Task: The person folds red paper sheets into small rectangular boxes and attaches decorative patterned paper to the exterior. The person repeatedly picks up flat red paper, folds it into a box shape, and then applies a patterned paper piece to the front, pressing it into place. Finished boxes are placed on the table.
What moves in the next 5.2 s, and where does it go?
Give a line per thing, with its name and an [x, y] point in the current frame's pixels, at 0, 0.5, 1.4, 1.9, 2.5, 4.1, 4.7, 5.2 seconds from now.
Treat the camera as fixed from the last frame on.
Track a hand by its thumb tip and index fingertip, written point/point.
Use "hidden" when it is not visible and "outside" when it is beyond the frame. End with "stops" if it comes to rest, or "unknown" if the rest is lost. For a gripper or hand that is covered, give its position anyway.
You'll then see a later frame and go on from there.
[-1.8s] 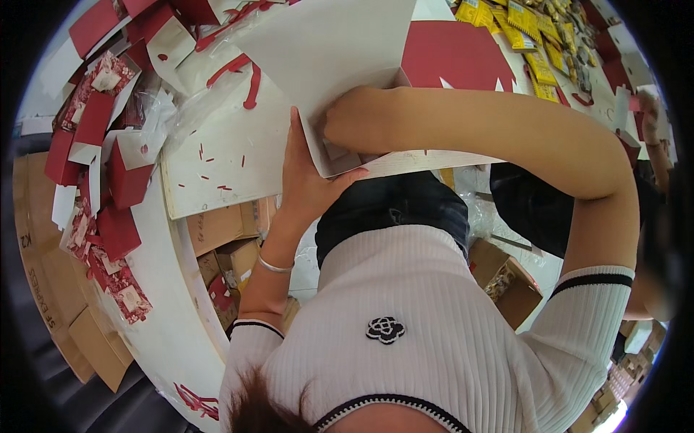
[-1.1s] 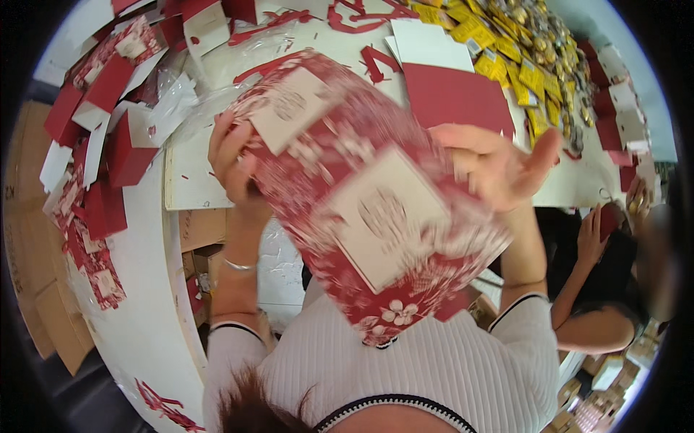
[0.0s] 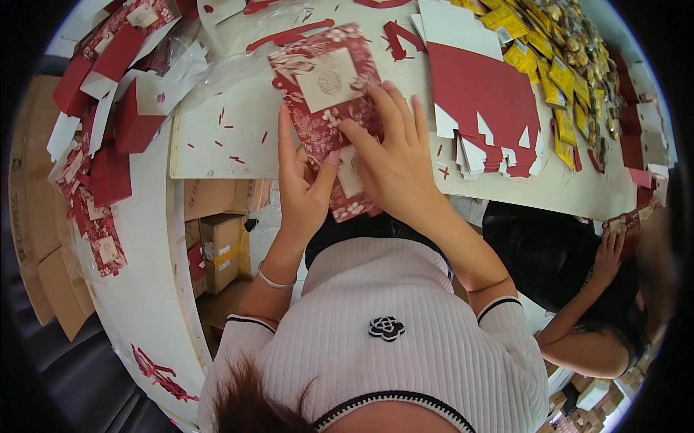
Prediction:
red ribbon handle: [401, 38] [394, 36] [396, 97] [353, 94] [351, 128] [337, 102] [334, 105] [320, 96]
left hand: [334, 154]/[287, 107] [286, 129]/[267, 98] [373, 129]/[387, 120] [322, 108]/[329, 114] [335, 138]/[317, 120] [326, 139]/[326, 121] [311, 116]/[329, 107] [316, 119]/[342, 111]
right hand: [366, 152]/[353, 122] [403, 40]/[411, 40] [410, 69]/[394, 63] [364, 104]/[361, 84] [393, 118]/[385, 72] [349, 102]/[343, 93] [345, 101]/[335, 91] [343, 91]/[340, 78]

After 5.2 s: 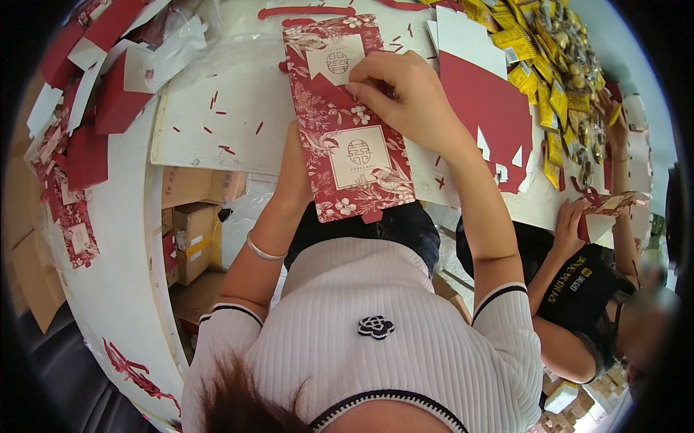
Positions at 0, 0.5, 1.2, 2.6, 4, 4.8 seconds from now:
red floral paper gift box: [347, 117] [345, 118] hidden [627, 65] stops
red floral paper gift box: [480, 97] [480, 97] [474, 97] [447, 64] [400, 68] [389, 77]
left hand: [320, 114]/[346, 109] [306, 110]/[294, 89] [381, 142]/[388, 120] [249, 29]/outside [320, 72]/[357, 60] [341, 108]/[333, 47]
right hand: [354, 89]/[353, 75] [336, 111]/[342, 95] [482, 57]/[483, 56] [457, 124]/[510, 17] [450, 66]/[441, 45] [417, 92]/[423, 40]

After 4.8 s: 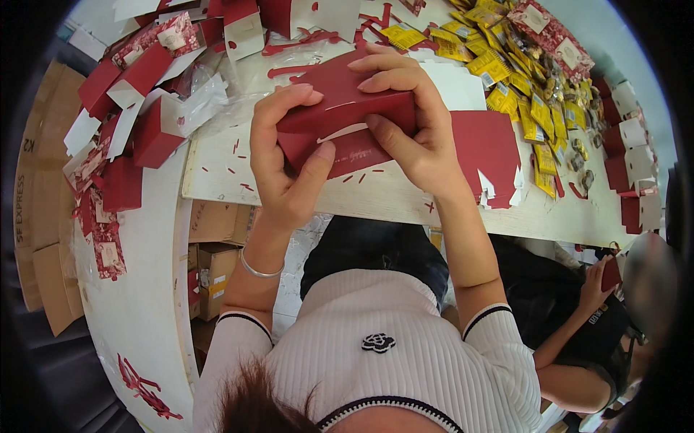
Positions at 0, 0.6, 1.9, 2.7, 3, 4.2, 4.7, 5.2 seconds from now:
red floral paper gift box: [347, 117] [341, 128] [363, 150] [385, 134] [385, 128] stops
red ribbon handle: [300, 97] [300, 97] [300, 97] [290, 76] [358, 132] [405, 149] [389, 177] [394, 182]
left hand: [321, 144]/[308, 102] [350, 205]/[351, 208] [344, 197]/[322, 139] [281, 88]/[282, 79] [331, 141]/[339, 126] [375, 163]/[376, 141] [365, 167]/[364, 164] [393, 182]/[386, 171]
right hand: [378, 125]/[365, 86] [365, 107]/[353, 77] [372, 165]/[365, 144] [422, 148]/[423, 119] [404, 152]/[407, 110] [423, 150]/[414, 143] [414, 185]/[421, 194] [401, 200]/[391, 171]

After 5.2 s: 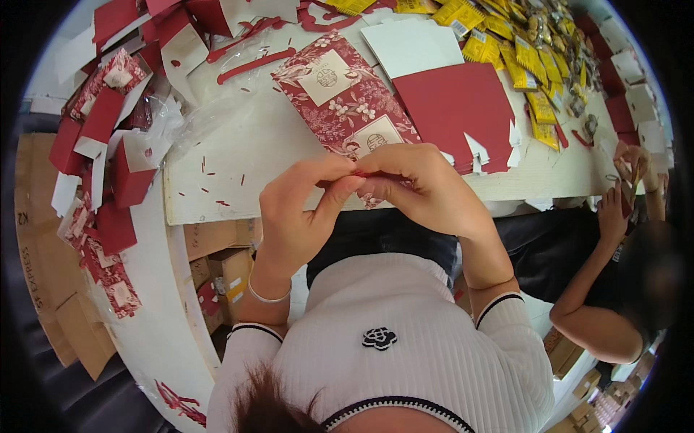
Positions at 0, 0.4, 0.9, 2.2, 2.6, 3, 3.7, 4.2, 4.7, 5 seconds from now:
red floral paper gift box: [347, 106] [349, 118] [344, 147] [318, 149] [310, 162] [327, 171] [329, 142] [316, 144] hidden hidden
red ribbon handle: [360, 175] [363, 110] [340, 130] [339, 159] [352, 161] [355, 156] [370, 157] [382, 158] hidden hidden
left hand: [358, 176]/[346, 166] [360, 151]/[363, 155] [340, 170]/[341, 145] [345, 178]/[337, 156] [344, 190]/[331, 158] [344, 196]/[332, 162] [335, 163]/[329, 161] [291, 159]/[238, 122] [210, 147]/[206, 90] [336, 166]/[336, 139]
right hand: [374, 191]/[356, 162] [374, 108]/[366, 100] [364, 129]/[349, 120] [347, 165]/[343, 154] [352, 167]/[344, 151] [349, 162]/[341, 154] [372, 161]/[351, 147] [364, 166]/[343, 98] unknown

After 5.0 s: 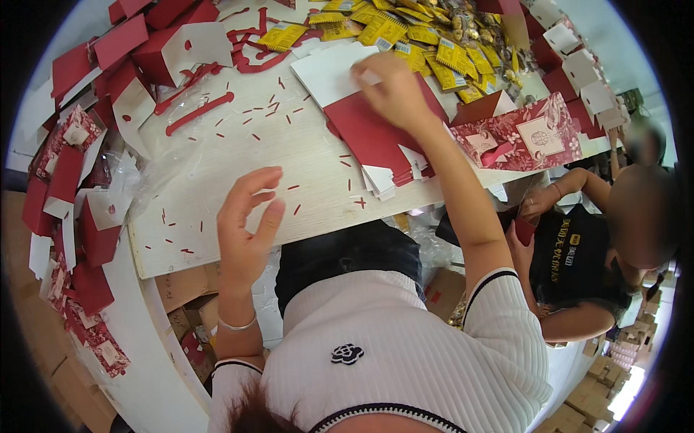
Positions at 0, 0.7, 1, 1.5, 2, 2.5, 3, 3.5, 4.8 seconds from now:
red floral paper gift box: [374, 114] [305, 131] [220, 159] [305, 107] [248, 155] [242, 178] [255, 175] [249, 175] [264, 213]
left hand: [282, 199]/[278, 174] [319, 151]/[213, 109] [181, 175]/[199, 145] [264, 215]/[163, 136] [222, 188]/[184, 139] [214, 188]/[180, 149] [231, 199]/[228, 184] [236, 198]/[215, 172] [217, 194]/[254, 176]
right hand: [356, 78]/[359, 71] [200, 86]/[231, 85] [316, 84]/[217, 69] [326, 140]/[315, 82] [275, 158]/[268, 91] [284, 161]/[262, 117] [285, 162]/[276, 135] [275, 184]/[256, 145] [293, 217]/[280, 204]

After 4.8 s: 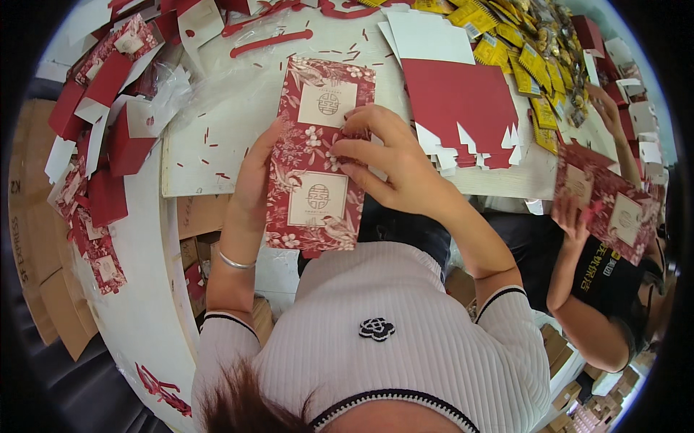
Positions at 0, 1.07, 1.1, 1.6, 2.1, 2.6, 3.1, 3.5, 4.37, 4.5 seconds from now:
red floral paper gift box: [320, 154] [338, 129] [338, 129] [338, 129] [338, 129] [338, 129] [338, 129] [338, 129] [339, 134] [335, 136]
red ribbon handle: hidden [337, 14] [337, 15] [305, 91] [356, 136] [356, 127] [354, 126] [370, 121] [346, 119] [347, 123]
left hand: [274, 122]/[318, 115] [257, 141]/[289, 154] [261, 137]/[292, 149] [284, 80]/[317, 77] [296, 116]/[319, 86] [337, 134]/[348, 113] [345, 139]/[329, 92] [314, 145]/[303, 123] [337, 148]/[341, 131] [331, 149]/[335, 132]
right hand: [352, 165]/[342, 146] [346, 19]/[350, 11] [346, 22]/[351, 14] [329, 129]/[325, 115] [405, 157]/[377, 155] [368, 138]/[373, 141] [363, 134]/[367, 124] [373, 124]/[377, 118] [353, 126]/[350, 112] [357, 133]/[353, 119]

